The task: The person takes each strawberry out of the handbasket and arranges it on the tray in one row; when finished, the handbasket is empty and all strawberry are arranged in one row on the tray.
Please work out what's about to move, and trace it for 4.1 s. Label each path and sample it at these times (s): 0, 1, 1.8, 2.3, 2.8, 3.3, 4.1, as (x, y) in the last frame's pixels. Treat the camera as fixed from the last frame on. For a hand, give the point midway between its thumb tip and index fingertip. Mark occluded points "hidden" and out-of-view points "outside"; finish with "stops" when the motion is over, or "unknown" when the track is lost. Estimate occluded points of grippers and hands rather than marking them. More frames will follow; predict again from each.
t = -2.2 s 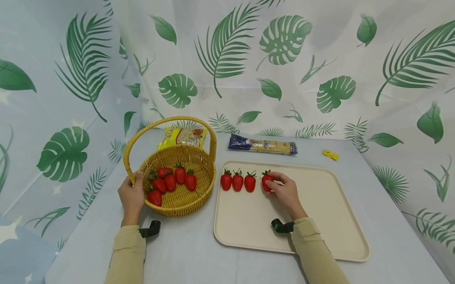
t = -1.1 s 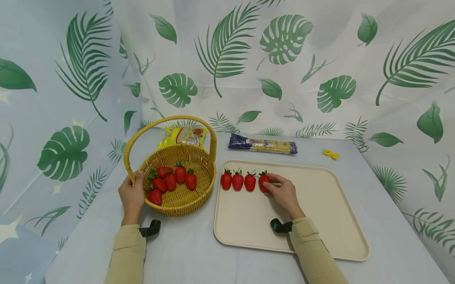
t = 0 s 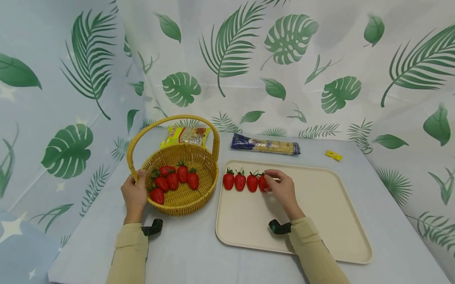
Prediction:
red strawberry: (193, 181) (193, 181) (193, 181) (191, 185) (188, 191) (187, 192) (183, 199)
right hand: (272, 173) (205, 169) (195, 168) (193, 176) (190, 185) (192, 186) (189, 198)

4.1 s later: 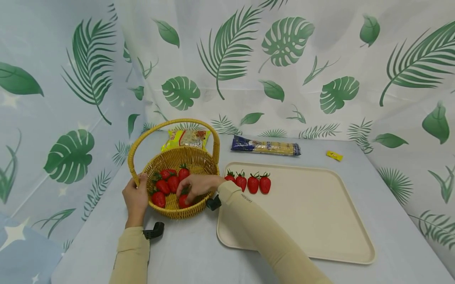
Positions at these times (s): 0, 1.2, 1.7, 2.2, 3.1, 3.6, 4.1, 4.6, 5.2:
red strawberry: (183, 201) (184, 189) (200, 182) (219, 181) (254, 187) (272, 183) (284, 183) (281, 187) (280, 187)
right hand: (190, 200) (187, 186) (204, 175) (225, 175) (259, 182) (278, 176) (291, 175) (287, 182) (287, 182)

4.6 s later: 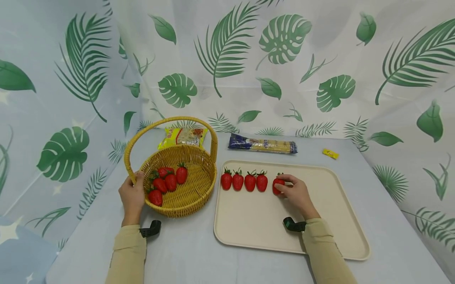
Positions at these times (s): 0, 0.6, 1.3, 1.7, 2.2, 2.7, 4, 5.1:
right hand: (284, 180) (284, 180) (283, 180) (291, 176) (260, 164) (219, 169) (170, 187) (167, 198)

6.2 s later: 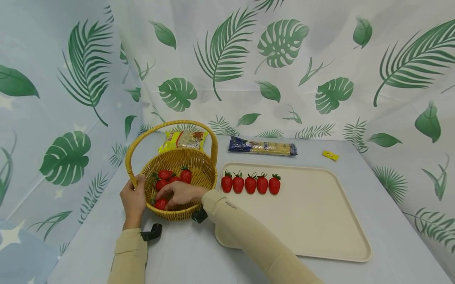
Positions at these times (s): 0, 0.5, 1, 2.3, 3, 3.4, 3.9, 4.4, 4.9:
red strawberry: (161, 204) (163, 204) (175, 191) (244, 188) (289, 179) (297, 181) (290, 187) stops
right hand: (169, 204) (170, 207) (178, 190) (250, 185) (294, 174) (303, 176) (297, 181) stops

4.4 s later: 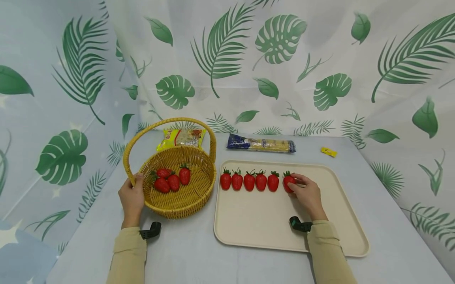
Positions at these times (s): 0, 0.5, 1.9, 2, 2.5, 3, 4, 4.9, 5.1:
right hand: (297, 178) (296, 179) (251, 167) (241, 165) (200, 160) (189, 155) (189, 174) (188, 175) (188, 171)

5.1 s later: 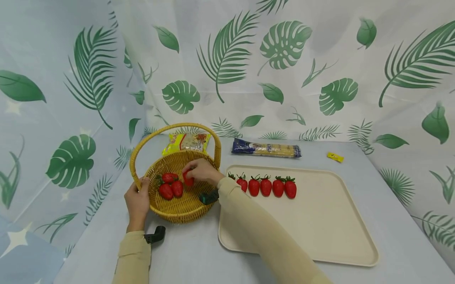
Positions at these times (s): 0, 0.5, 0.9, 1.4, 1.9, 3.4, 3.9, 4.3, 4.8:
red strawberry: (188, 177) (195, 174) (207, 174) (227, 183) (254, 184) (313, 183) (310, 188) (306, 189) (303, 190)
right hand: (192, 175) (199, 171) (211, 170) (232, 176) (260, 177) (320, 178) (318, 183) (315, 184) (312, 185)

